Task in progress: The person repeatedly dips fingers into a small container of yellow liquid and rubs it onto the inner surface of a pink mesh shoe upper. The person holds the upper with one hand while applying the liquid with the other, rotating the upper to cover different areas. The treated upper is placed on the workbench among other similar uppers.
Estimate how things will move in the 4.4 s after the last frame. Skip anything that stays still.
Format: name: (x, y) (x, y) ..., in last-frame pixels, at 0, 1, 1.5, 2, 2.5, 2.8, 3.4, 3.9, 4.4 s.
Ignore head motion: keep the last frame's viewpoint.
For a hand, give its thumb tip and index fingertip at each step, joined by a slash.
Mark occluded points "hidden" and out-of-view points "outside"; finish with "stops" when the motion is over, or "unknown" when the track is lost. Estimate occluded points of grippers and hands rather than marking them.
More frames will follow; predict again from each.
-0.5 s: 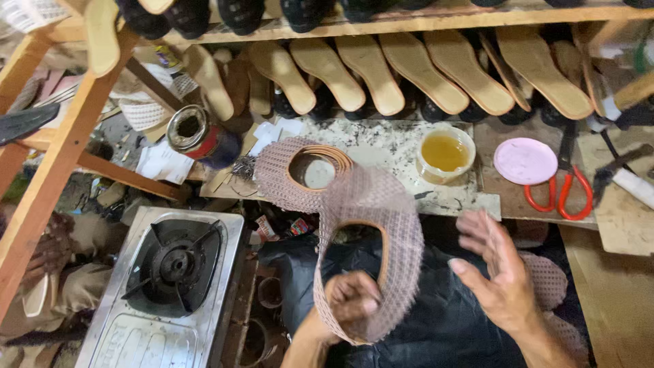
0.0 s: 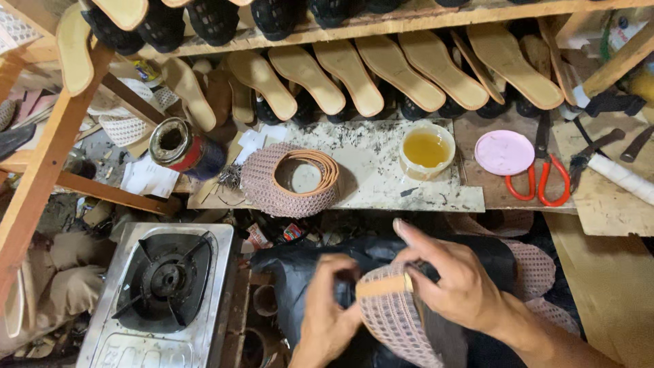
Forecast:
pink mesh shoe upper: (396, 315) (353, 309) (370, 311) (377, 310) (345, 305) (342, 312) (369, 306) (354, 300) (336, 293)
left hand: (378, 298)/(358, 266) (348, 267)/(363, 266) (370, 268)/(378, 267) (361, 255)/(377, 258) (341, 260)/(349, 253) (343, 260)/(353, 250) (365, 253)/(382, 245) (347, 245)/(352, 227) (322, 246)/(332, 235)
right hand: (401, 276)/(396, 225) (414, 229)/(414, 226) (416, 278)/(391, 269) (418, 270)/(388, 270) (413, 179)/(420, 144) (419, 185)/(424, 176) (415, 271)/(388, 255) (414, 261)/(394, 258) (411, 176)/(421, 147)

